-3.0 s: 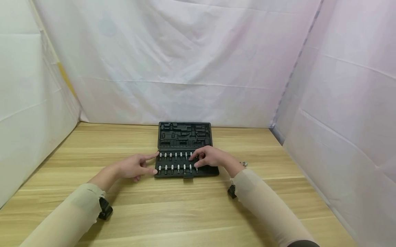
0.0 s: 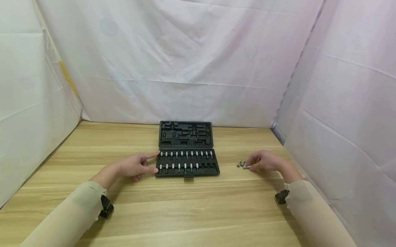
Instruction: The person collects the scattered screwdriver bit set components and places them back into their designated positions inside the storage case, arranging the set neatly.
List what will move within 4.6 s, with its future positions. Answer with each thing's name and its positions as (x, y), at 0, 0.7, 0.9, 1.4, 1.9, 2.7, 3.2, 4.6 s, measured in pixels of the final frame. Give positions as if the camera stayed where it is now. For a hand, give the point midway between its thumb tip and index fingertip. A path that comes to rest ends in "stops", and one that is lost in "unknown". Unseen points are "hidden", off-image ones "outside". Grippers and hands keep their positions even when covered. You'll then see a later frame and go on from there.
silver screwdriver bit socket: (246, 167) (234, 157) (230, 156) (219, 152) (213, 153) (208, 155) (203, 163) (203, 166)
right hand: (250, 169) (237, 158) (232, 156) (218, 152) (212, 152) (209, 156) (203, 164) (201, 163)

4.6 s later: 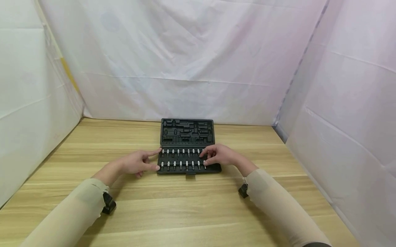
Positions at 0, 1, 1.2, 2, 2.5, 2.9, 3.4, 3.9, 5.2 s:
silver screwdriver bit socket: (244, 162) (244, 162) (244, 162) (244, 162) (246, 163) (245, 158) (228, 149) (217, 149) (210, 160)
right hand: (202, 161) (202, 161) (208, 156) (246, 165) (248, 166) (245, 162) (229, 151) (219, 150) (210, 161)

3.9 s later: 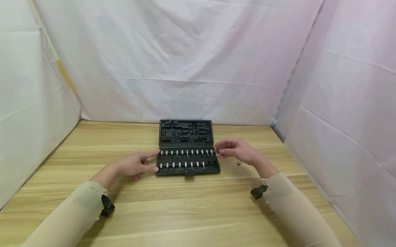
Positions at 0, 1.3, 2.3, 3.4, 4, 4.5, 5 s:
silver screwdriver bit socket: (216, 150) (209, 161) (209, 164) stops
silver screwdriver bit socket: (239, 163) (239, 163) (239, 163) (239, 163) (237, 162) (228, 151) (222, 150)
right hand: (218, 150) (209, 161) (207, 162) (237, 158) (238, 164) (228, 150) (221, 149)

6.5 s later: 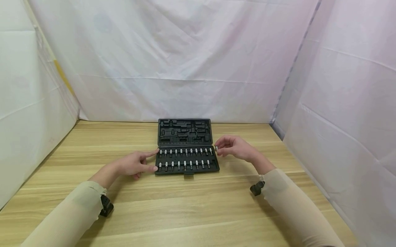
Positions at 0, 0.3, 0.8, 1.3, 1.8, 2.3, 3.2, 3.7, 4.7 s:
silver screwdriver bit socket: (217, 149) (215, 153) (214, 160) stops
right hand: (217, 150) (215, 154) (214, 161) (214, 162) (211, 159) (212, 160) (212, 160) (216, 146) (210, 124)

